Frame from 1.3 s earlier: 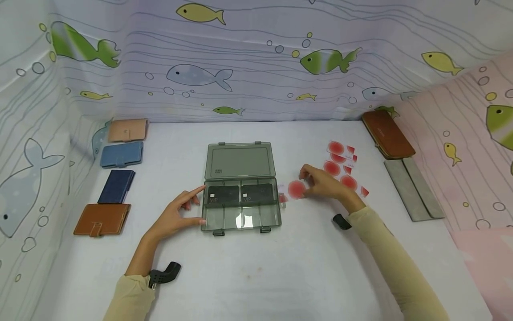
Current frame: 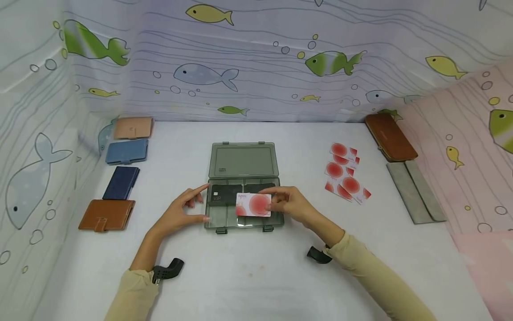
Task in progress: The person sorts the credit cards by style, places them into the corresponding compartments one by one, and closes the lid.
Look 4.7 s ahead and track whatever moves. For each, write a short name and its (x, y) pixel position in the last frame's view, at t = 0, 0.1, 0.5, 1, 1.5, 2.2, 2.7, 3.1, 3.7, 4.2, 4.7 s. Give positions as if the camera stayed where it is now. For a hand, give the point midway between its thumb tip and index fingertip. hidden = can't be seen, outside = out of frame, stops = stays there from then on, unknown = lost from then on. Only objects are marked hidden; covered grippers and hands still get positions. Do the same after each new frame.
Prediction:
red and white credit card: (253, 205) (244, 209) (228, 216) stops
red and white credit card: (355, 189) (355, 189) (355, 189) (355, 189) (355, 189) (356, 189) (358, 186) (346, 181) (288, 197) (264, 212) (262, 215)
right hand: (259, 202) (249, 205) (231, 212) (235, 210) (309, 188) (359, 193) (361, 189) (350, 183) (292, 196) (265, 209) (265, 210)

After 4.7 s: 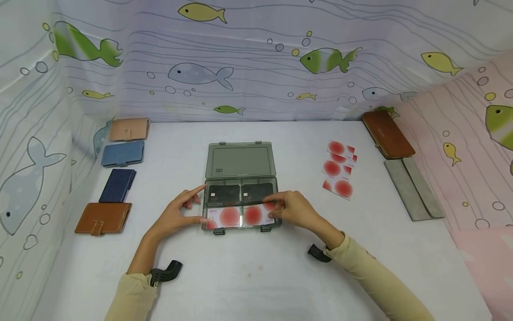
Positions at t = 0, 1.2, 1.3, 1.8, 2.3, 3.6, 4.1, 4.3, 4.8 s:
red and white credit card: (337, 186) (339, 186) (339, 186) (339, 185) (331, 187) (259, 214) stops
right hand: (262, 210) (344, 188) (347, 190) (348, 190) (338, 188) (271, 207) (330, 173) (340, 173) (341, 174)

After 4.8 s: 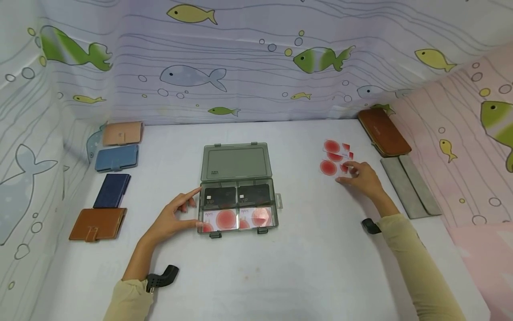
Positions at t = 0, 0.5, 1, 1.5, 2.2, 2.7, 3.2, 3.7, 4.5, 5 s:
red and white credit card: (333, 169) (335, 170) (328, 171) (270, 192) (223, 218) (218, 220) stops
red and white credit card: (337, 147) (337, 147) (337, 147) (337, 147) (337, 147) (337, 147) (337, 147) (337, 147) (347, 150) (323, 164)
right hand: (338, 173) (339, 176) (331, 170) (273, 190) (222, 214) (228, 212) (310, 158) (340, 148) (346, 148) (323, 164)

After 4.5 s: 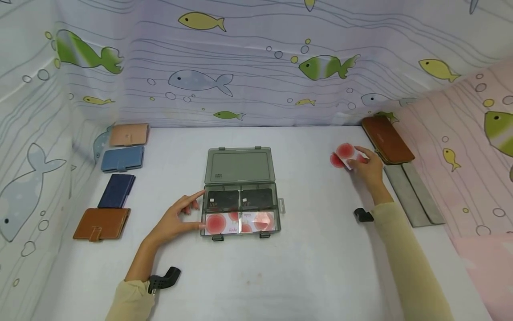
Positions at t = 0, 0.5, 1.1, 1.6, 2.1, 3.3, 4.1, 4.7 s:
red and white credit card: (350, 156) (326, 170) (279, 207) (261, 220) (253, 223) stops
red and white credit card: (340, 161) (340, 161) (340, 161) (340, 161) (340, 161) (345, 161) (314, 176) (247, 211)
right hand: (349, 154) (327, 169) (279, 205) (259, 218) (274, 212) (347, 165) (317, 174) (248, 208)

